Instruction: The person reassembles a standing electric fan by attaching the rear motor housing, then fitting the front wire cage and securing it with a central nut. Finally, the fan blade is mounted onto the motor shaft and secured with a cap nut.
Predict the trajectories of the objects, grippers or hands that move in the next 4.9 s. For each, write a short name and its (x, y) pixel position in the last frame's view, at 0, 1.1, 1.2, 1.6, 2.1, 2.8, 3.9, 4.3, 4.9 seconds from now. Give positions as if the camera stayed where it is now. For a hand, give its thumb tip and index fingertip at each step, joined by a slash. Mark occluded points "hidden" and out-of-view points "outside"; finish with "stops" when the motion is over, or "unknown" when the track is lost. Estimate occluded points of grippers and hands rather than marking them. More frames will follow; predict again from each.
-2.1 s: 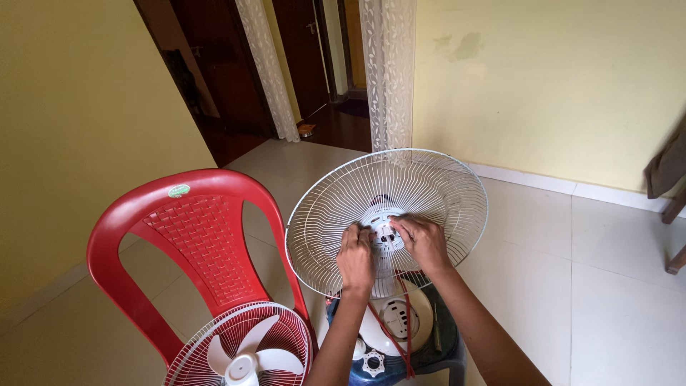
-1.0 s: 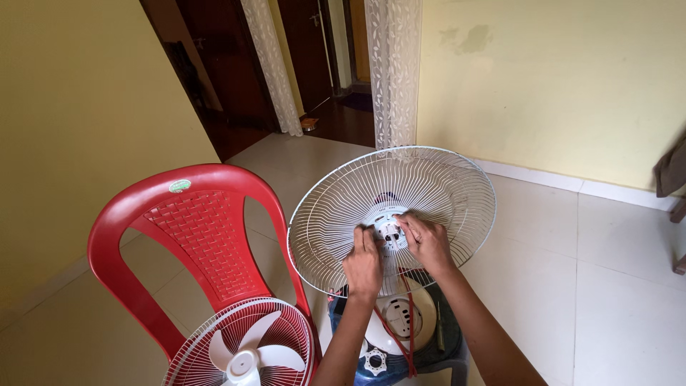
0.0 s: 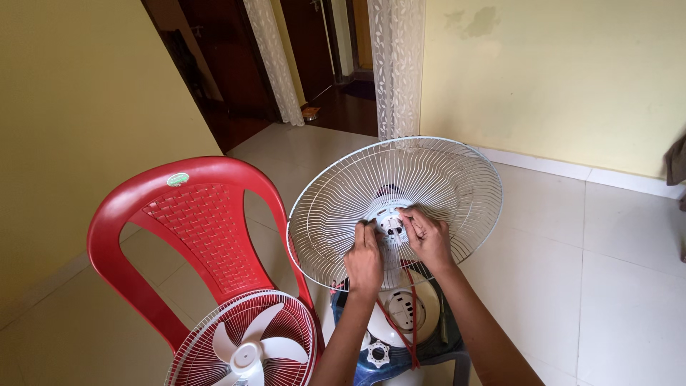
white star-shaped lock nut: (378, 353) (378, 353) (378, 353) (378, 353) (378, 353) (374, 352) (386, 233) stops
right hand: (404, 218)/(401, 211) (403, 217)/(401, 212) (405, 217)/(400, 209) (404, 217)/(399, 209) (408, 219)/(399, 207) (385, 367)/(376, 350) (383, 244)/(388, 220) (384, 240)/(388, 218) (380, 233)/(396, 217)

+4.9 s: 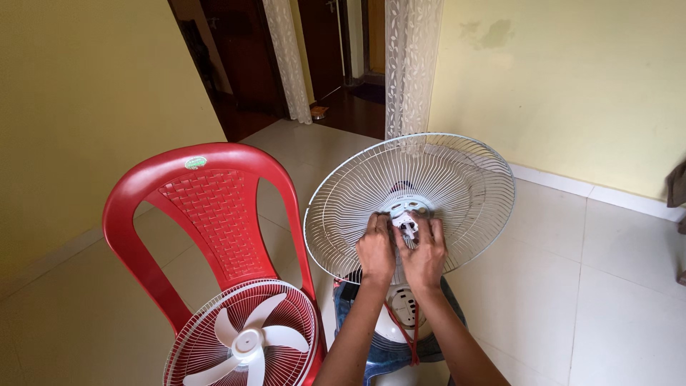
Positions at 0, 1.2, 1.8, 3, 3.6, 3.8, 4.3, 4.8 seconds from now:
right hand: (397, 228)/(414, 213) (398, 225)/(428, 215) (399, 234)/(419, 212) (399, 233)/(413, 211) (400, 233)/(418, 214) (403, 239)/(403, 215) (409, 243)/(408, 216) (403, 235)/(409, 211)

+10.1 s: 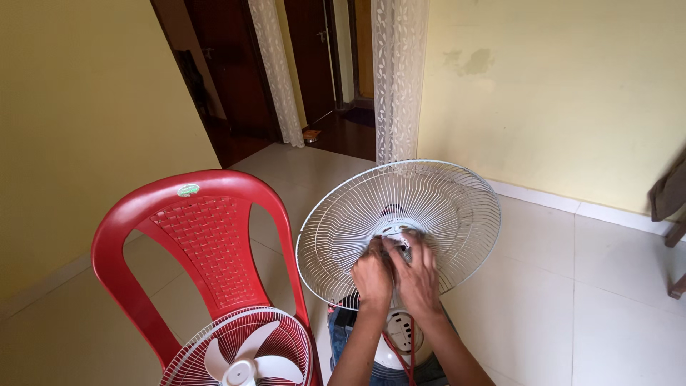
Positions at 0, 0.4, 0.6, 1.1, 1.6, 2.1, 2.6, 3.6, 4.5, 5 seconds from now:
right hand: (400, 263)/(390, 236) (396, 260)/(412, 233) (400, 263)/(389, 238) (393, 251)/(412, 235) (395, 256)/(400, 231) (402, 262)/(395, 237) (402, 260)/(389, 237) (392, 256)/(399, 232) (389, 245)/(409, 234) (392, 264)/(406, 236)

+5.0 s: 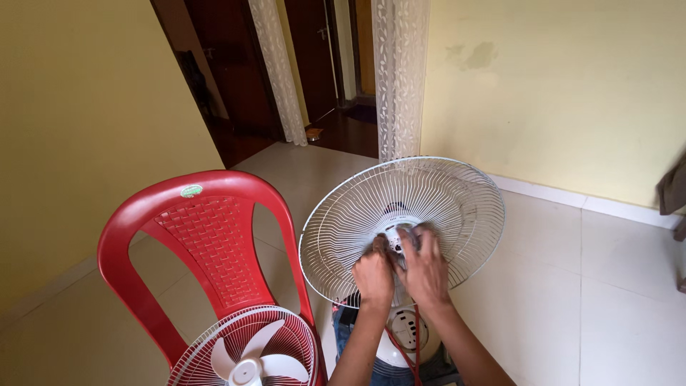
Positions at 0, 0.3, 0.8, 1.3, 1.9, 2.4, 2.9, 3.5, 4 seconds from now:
right hand: (394, 261)/(408, 232) (397, 259)/(398, 236) (394, 250)/(402, 235) (393, 250)/(404, 233) (395, 248)/(405, 235) (392, 250)/(404, 234) (396, 252)/(405, 231) (392, 248)/(404, 235) (406, 269)/(417, 238)

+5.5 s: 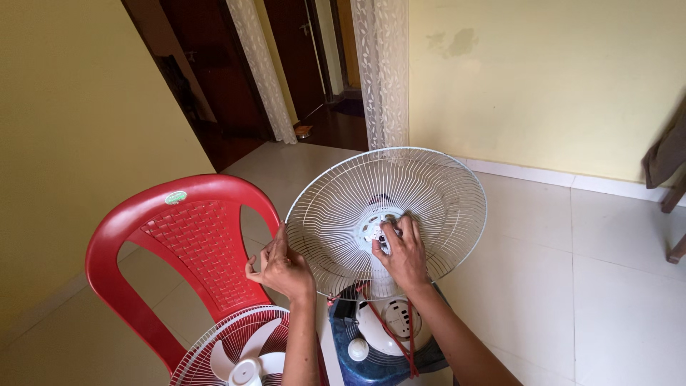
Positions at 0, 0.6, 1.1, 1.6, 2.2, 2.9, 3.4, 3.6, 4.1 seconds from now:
left hand: (283, 249)/(283, 225) (306, 245)/(287, 235) (359, 246)/(364, 229) (363, 245)/(361, 228) (361, 250)/(361, 230) (361, 251)/(360, 226) (366, 247)/(360, 228) (370, 242)/(362, 228) (370, 243)/(363, 230)
right hand: (376, 242)/(384, 226) (376, 241)/(385, 227) (378, 245)/(385, 226) (378, 242)/(386, 227) (378, 249)/(386, 225) (396, 270)/(407, 230) (380, 251)/(384, 224) (376, 241)/(383, 224) (375, 242)/(384, 227)

